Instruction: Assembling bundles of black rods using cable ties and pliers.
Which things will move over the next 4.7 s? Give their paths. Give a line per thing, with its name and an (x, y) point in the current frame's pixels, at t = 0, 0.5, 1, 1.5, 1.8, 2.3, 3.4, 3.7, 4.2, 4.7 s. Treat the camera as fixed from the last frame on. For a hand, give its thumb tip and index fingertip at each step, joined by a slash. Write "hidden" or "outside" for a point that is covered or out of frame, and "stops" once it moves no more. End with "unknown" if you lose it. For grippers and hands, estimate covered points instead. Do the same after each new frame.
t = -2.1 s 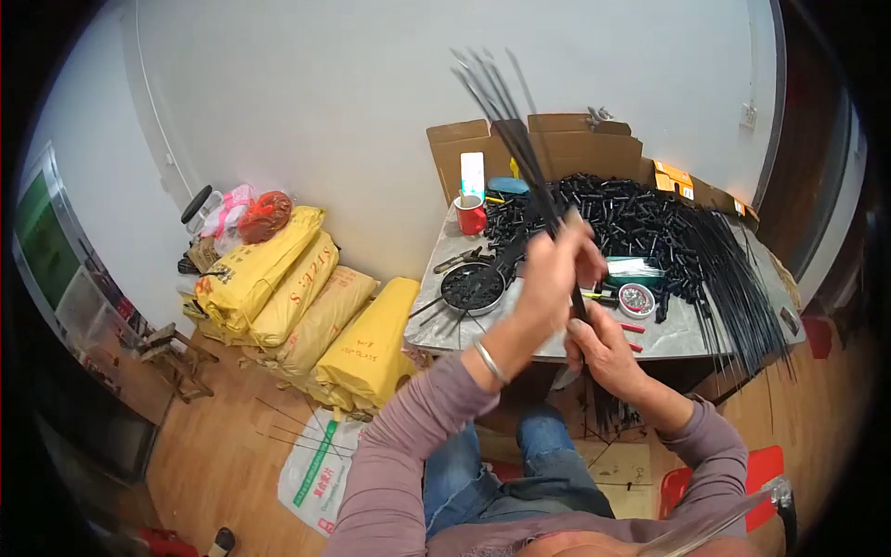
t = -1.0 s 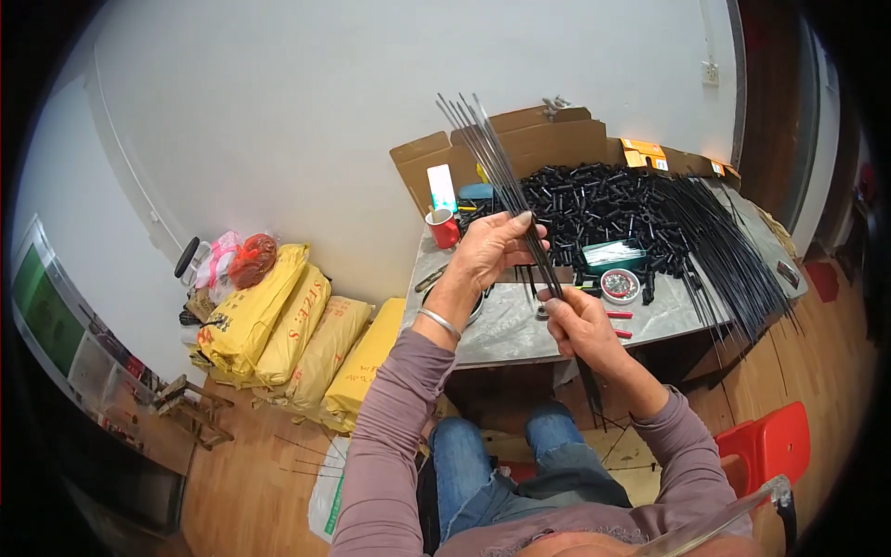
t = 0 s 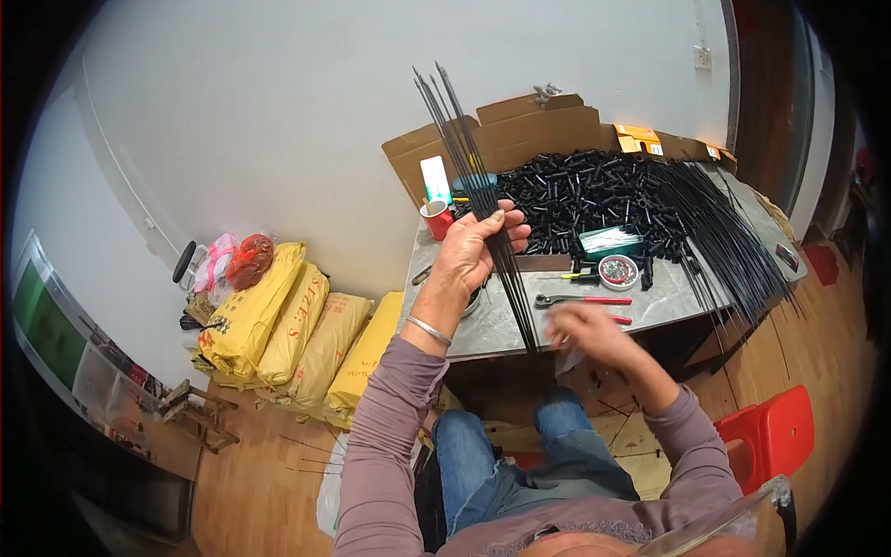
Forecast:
bundle of black umbrella ribs: (491, 223) (492, 219) (512, 257) (494, 292) (484, 291) (520, 307) stops
red-handled pliers: (583, 304) (587, 296) (595, 297) stops
left hand: (498, 210)/(507, 204) (510, 230)/(522, 227) (515, 242)/(533, 248) (490, 293)/(514, 305) (486, 304)/(502, 307) (531, 323)/(539, 321) (521, 277)/(528, 266) stops
right hand: (558, 320)/(547, 318) (613, 308)/(617, 305) (513, 225)/(503, 253) (497, 274)/(473, 285) (499, 337)/(478, 337) (543, 243)/(527, 219) (509, 317)/(499, 315) (606, 242)/(607, 239) (603, 238)/(604, 237) (558, 253)/(561, 247)

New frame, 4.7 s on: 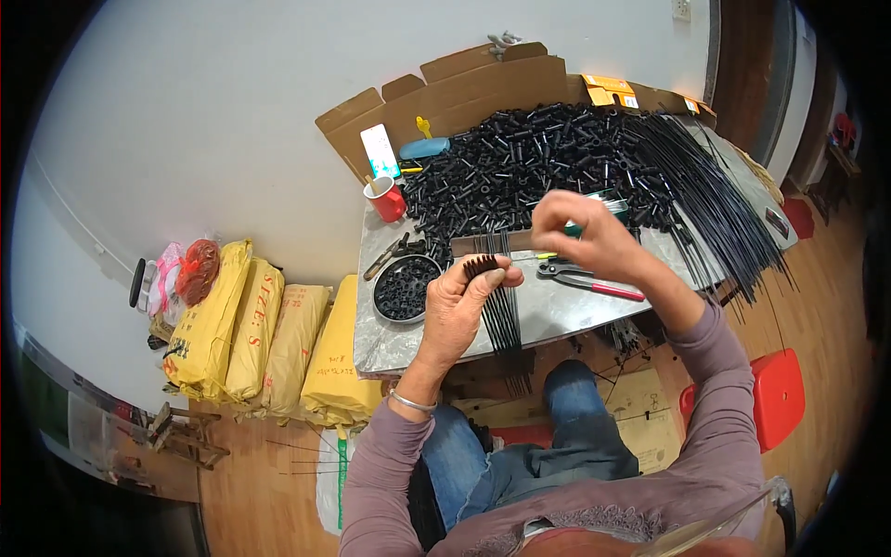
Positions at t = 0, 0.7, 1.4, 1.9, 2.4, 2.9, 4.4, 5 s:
thin silver wire: hidden (524, 257) (517, 262) (506, 257) (490, 249) (491, 250) (478, 240) (483, 234)
left hand: (496, 272)/(505, 263) (503, 271)/(511, 263) (514, 278)/(524, 266) (518, 277)/(522, 268) (500, 271)/(508, 261) (496, 275)/(504, 264) (489, 253)/(495, 250) (464, 232)/(496, 246)
right hand: (541, 242)/(544, 233) (530, 260)/(522, 250) (523, 261)/(527, 251) (505, 266)/(513, 247) (525, 213)/(516, 216) (509, 309)/(498, 311) (509, 332)/(512, 326) (514, 332)/(518, 329)

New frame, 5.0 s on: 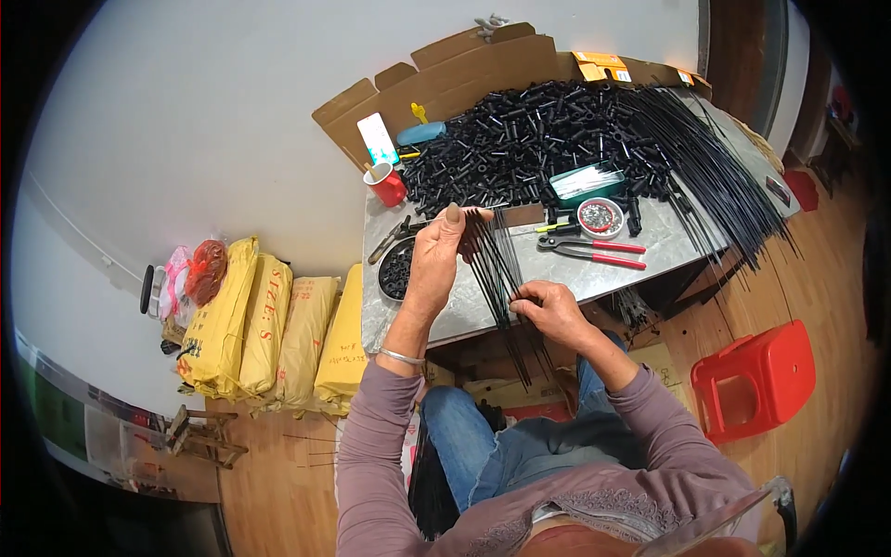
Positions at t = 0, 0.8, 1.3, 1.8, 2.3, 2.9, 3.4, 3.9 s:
bundle of black umbrella ribs: (494, 278) (494, 283) (494, 284) (501, 278) (506, 280) (513, 283) stops
thin silver wire: (475, 209) (481, 205) (472, 206) hidden hidden (499, 218) (506, 219) (506, 204)
single black umbrella rib: hidden (481, 309) (507, 329) (560, 446) hidden hidden hidden hidden
left hand: (456, 208)/(489, 221) (488, 217)/(494, 215) (494, 212)/(500, 212) (502, 197)/(505, 203) (499, 213)/(504, 213) (497, 229)/(504, 219) (492, 230)/(499, 219) (507, 210)/(513, 200)
right hand: (516, 306)/(520, 303) (504, 349)/(507, 326) (517, 347)/(516, 343) (593, 330)/(576, 337) (218, 373)/(228, 351) (680, 164)/(684, 165) (688, 128)/(693, 115) (558, 161)/(552, 171)

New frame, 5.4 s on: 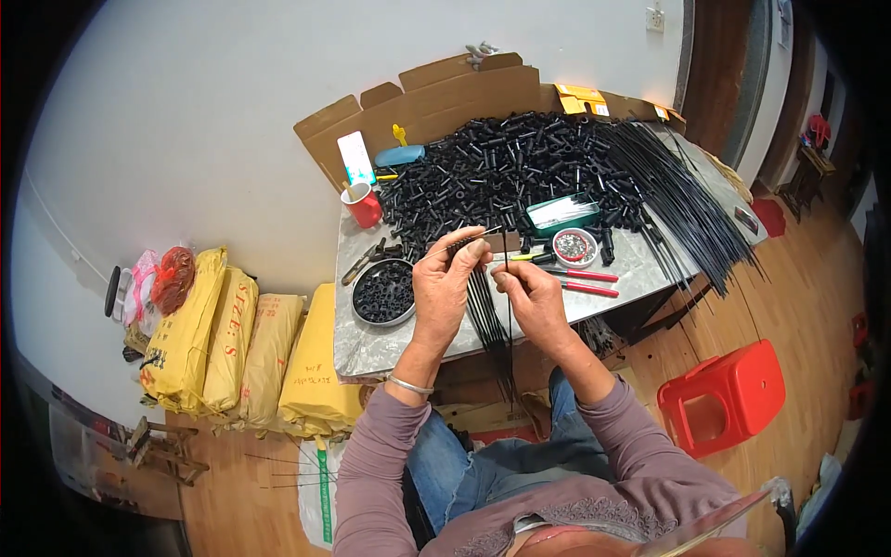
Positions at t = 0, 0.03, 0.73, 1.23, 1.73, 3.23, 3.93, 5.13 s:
bundle of black umbrella ribs: hidden hidden (488, 317) (481, 312) (481, 304) (514, 308) (503, 313) (493, 312)
thin silver wire: hidden hidden (475, 237) (452, 249) (460, 243) (529, 230) (500, 218) (502, 261)
right hand: (501, 276)/(499, 273) (501, 275)/(499, 272) (490, 286)/(489, 278) (480, 288)/(501, 295) (484, 284)/(492, 262) (495, 229)/(494, 226) (495, 234)/(490, 225) (562, 210)/(564, 206)

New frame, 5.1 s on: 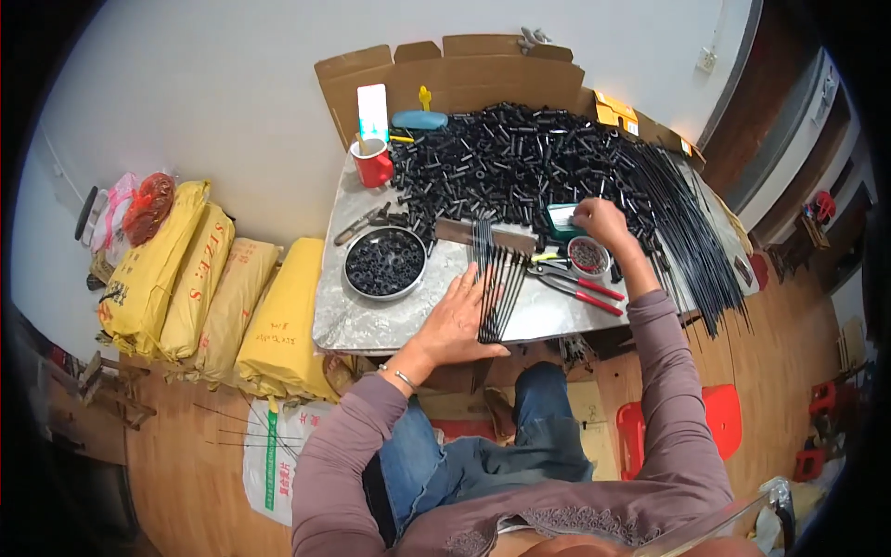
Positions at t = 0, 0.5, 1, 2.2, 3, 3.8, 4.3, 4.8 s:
bundle of black umbrella ribs: (497, 306) (500, 322) (518, 332) (519, 325) (523, 323) (516, 324) (517, 328) (523, 332)
thin silver wire: (518, 255) (521, 278) (571, 306) (568, 272) (585, 275) (558, 285) (559, 287) (579, 294)
right hand: (581, 216)/(582, 211) (589, 210)/(592, 209) (517, 225)/(516, 221) (523, 231)/(518, 225) (508, 220)/(508, 217) (519, 216)/(520, 209) (591, 215)/(594, 214) (599, 211)/(601, 207)

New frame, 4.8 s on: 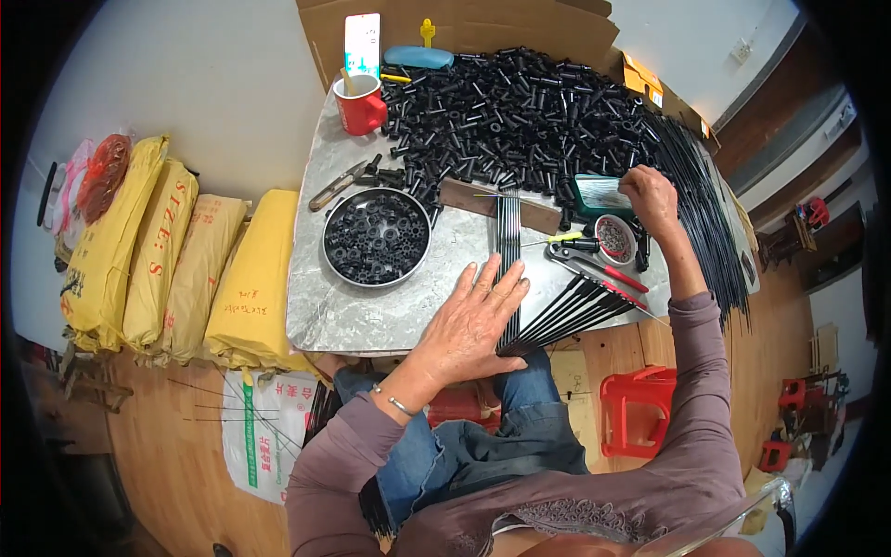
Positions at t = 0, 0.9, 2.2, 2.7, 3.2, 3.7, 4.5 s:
bundle of black umbrella ribs: (543, 327) (522, 347) (468, 369) (480, 364) (491, 359) (502, 355) (518, 345)
thin silver wire: (611, 290) (556, 344) (436, 391) (465, 381) (490, 371) (513, 361) (550, 347)
thin silver wire: hidden (588, 195) (540, 202) (531, 201) (524, 200) (523, 196) (514, 192)
right hand: (626, 188)/(629, 184) (596, 198)/(596, 193) (549, 200)/(550, 199) (539, 199)/(536, 197) (534, 193)/(527, 195) (532, 189)/(525, 189) (525, 191)/(519, 190)

